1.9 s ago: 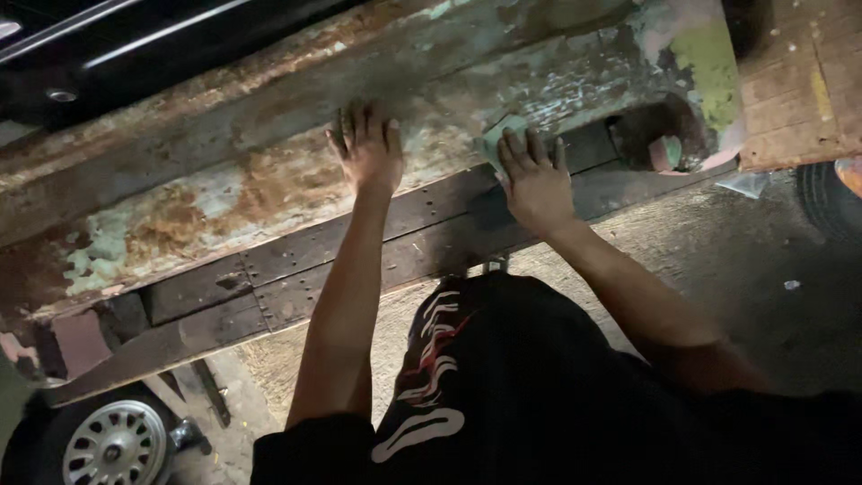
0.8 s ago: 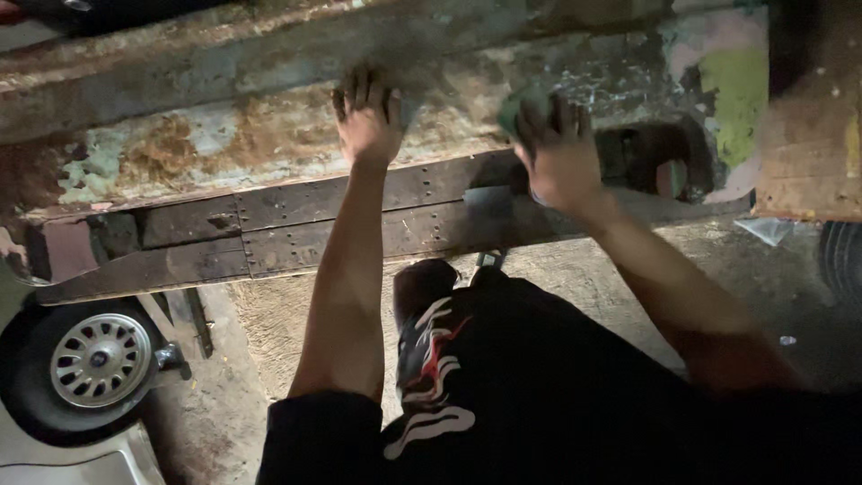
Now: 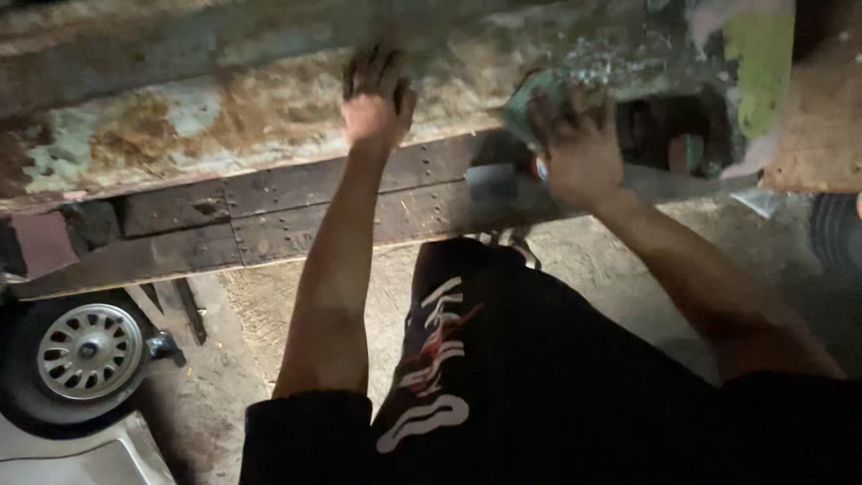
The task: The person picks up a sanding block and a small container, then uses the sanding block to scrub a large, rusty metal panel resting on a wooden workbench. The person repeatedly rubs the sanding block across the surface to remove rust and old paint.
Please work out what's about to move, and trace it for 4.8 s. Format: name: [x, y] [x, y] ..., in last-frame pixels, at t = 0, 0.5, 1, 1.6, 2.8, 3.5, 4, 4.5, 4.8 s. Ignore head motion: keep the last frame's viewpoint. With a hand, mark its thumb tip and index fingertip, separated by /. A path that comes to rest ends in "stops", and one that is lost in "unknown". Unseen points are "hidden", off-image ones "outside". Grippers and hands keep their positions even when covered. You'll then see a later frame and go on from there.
green sanding pad: [536, 108] [531, 115] [520, 108] [497, 118] [493, 116] [485, 114] [528, 109] [541, 129] [524, 128]
left hand: [409, 95]/[402, 62] [436, 109]/[420, 65] [436, 110]/[421, 68] [442, 109]/[427, 64] [418, 98]/[420, 64] [412, 93]/[395, 59] stops
right hand: [531, 153]/[528, 113] [529, 156]/[522, 115] [511, 140]/[509, 105] [506, 148]/[505, 109] [497, 151]/[486, 116] [502, 148]/[491, 112] [520, 145]/[516, 109] [551, 163]/[547, 121] [524, 145]/[519, 105]

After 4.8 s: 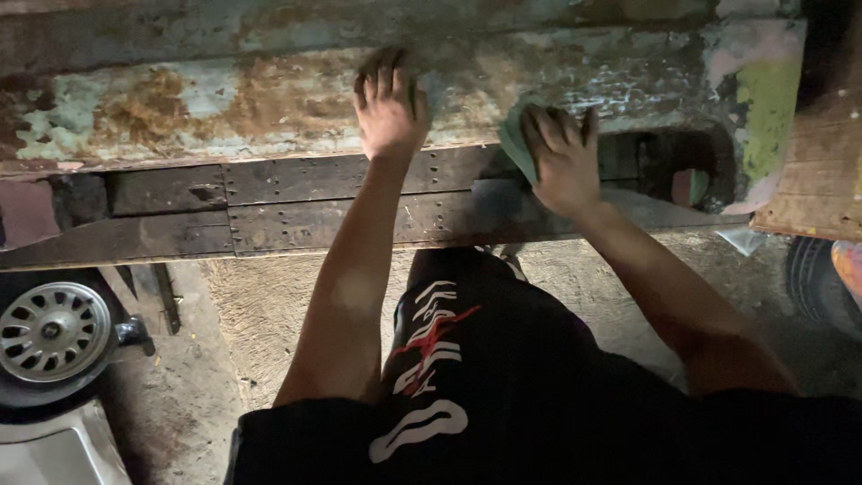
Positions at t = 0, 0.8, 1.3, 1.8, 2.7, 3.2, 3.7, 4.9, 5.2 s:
green sanding pad: [525, 135] [508, 119] [519, 124] [511, 130] [508, 122] [530, 116] [506, 128] [532, 100] [554, 86]
right hand: [523, 152]/[522, 111] [529, 144]/[529, 107] [532, 149]/[529, 108] [518, 156]/[522, 112] [522, 142]/[526, 112] [529, 135]/[532, 104] [517, 148]/[522, 124] [533, 122]/[537, 91] [550, 102]/[554, 76]

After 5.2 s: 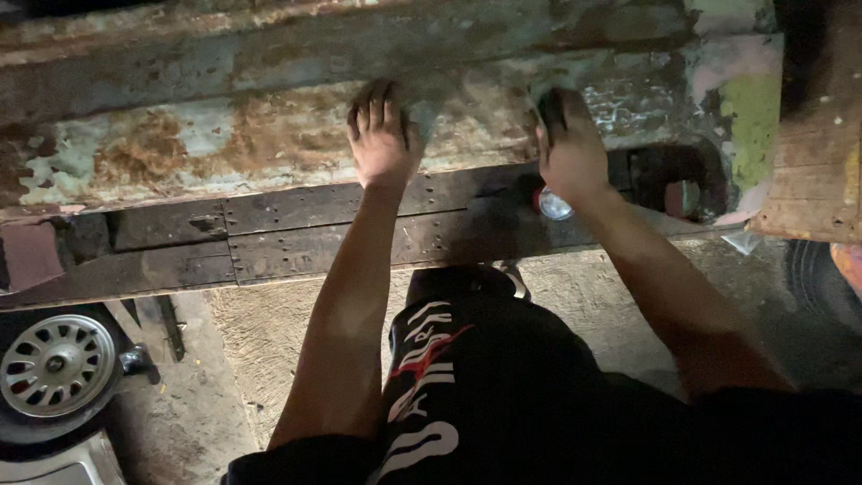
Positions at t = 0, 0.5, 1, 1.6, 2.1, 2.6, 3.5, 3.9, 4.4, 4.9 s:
green sanding pad: [545, 110] [524, 133] [527, 110] [532, 95] [538, 100] [580, 82] [602, 94] [513, 106] [494, 109] [544, 124]
left hand: [409, 120]/[389, 82] [408, 115]/[390, 80] [406, 119]/[390, 82] [405, 119]/[387, 86] [406, 120]/[385, 87] [407, 120]/[389, 85] [405, 123]/[385, 92] [400, 118]/[385, 91] [396, 116]/[385, 84] [396, 108]/[384, 78]
right hand: [542, 126]/[544, 100] [502, 167]/[516, 126] [502, 136]/[520, 95] [499, 129]/[555, 76] [517, 122]/[553, 76] [563, 98]/[581, 57] [583, 96]/[576, 91] [514, 131]/[500, 120] [497, 140]/[481, 130] [538, 154]/[536, 123]

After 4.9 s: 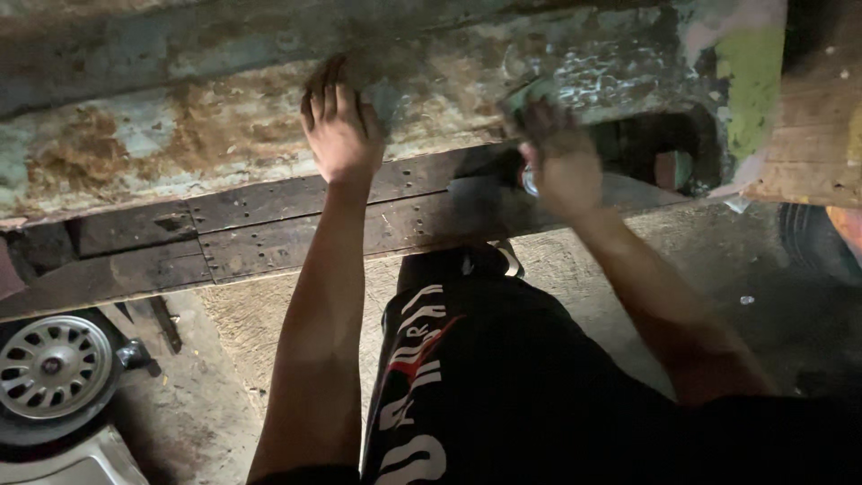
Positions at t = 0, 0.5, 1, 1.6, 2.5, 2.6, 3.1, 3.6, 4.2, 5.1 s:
green sanding pad: [529, 108] [518, 114] [529, 76] [540, 70] [557, 95] [533, 97] [500, 89] [508, 100] [392, 156] [402, 161]
left hand: [359, 98]/[342, 63] [362, 98]/[344, 63] [361, 101]/[339, 61] [364, 103]/[340, 60] [386, 89]/[342, 47] [388, 90]/[346, 45] [391, 84]/[350, 47] [338, 113]/[309, 77] [270, 149]/[236, 112] [297, 142]/[259, 102]
right hand: [524, 142]/[520, 106] [515, 151]/[513, 117] [508, 113]/[494, 80] [520, 95]/[527, 53] [562, 116]/[552, 75] [549, 121]/[539, 80] [514, 122]/[511, 76] [503, 113]/[494, 81] [415, 175]/[384, 149] [444, 190]/[401, 157]

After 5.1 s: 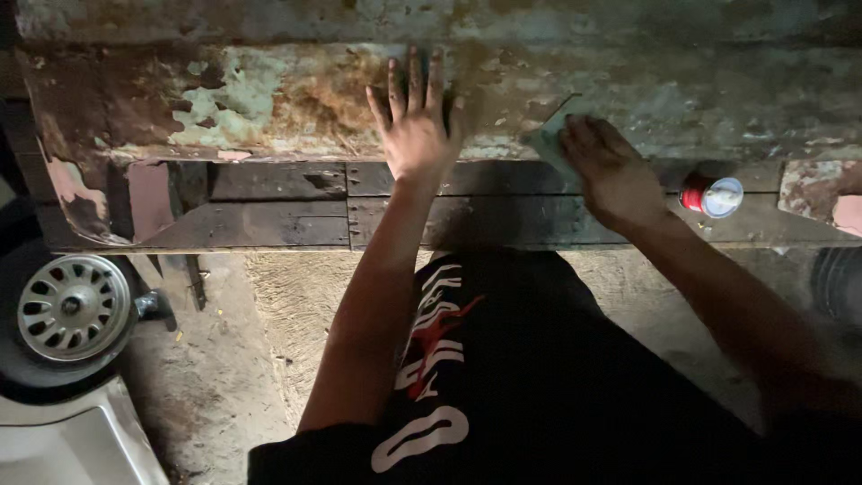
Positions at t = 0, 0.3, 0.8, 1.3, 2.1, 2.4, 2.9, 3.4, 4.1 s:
green sanding pad: [558, 137] [505, 92] [528, 114] [537, 135] [544, 117] [585, 121] [601, 79] [668, 86] [581, 110]
left hand: [457, 100]/[433, 54] [452, 101]/[433, 55] [441, 90]/[425, 44] [440, 90]/[419, 41] [444, 86]/[417, 37] [442, 84]/[414, 36] [442, 86]/[412, 35] [443, 83]/[414, 33] [448, 79]/[418, 33]
right hand: [592, 173]/[561, 132] [524, 142]/[518, 88] [536, 158]/[528, 111] [548, 160]/[539, 124] [547, 160]/[543, 118] [588, 164]/[574, 125] [608, 93]/[607, 93] [656, 93]/[652, 81] [580, 145]/[581, 119]

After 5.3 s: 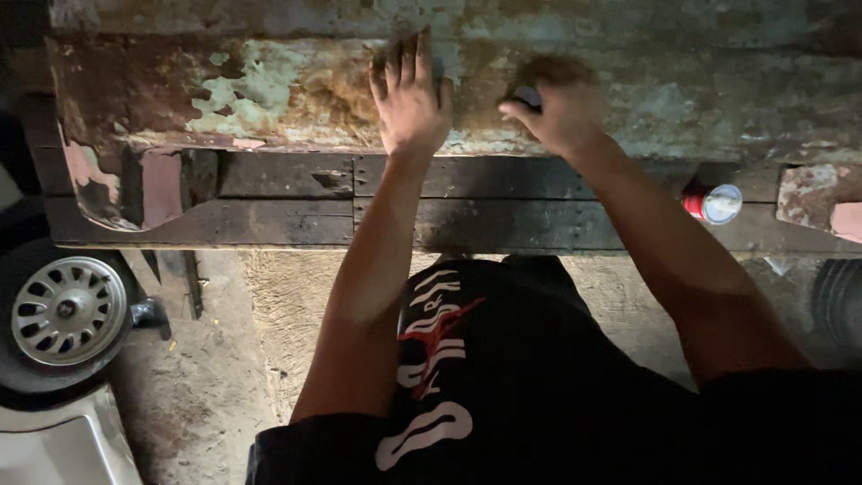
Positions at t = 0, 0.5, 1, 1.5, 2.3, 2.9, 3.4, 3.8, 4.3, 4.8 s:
green sanding pad: [539, 86] [557, 104] [540, 67] [533, 76] [544, 65] [538, 116] [545, 94] [521, 111] [547, 66] [587, 41]
right hand: [493, 107]/[518, 83] [554, 128]/[548, 116] [507, 83]/[519, 100] [493, 96]/[519, 105] [514, 71]/[535, 118] [506, 119]/[527, 124] [513, 91]/[528, 104] [483, 115]/[494, 119] [520, 68]/[537, 84] [551, 33]/[567, 79]

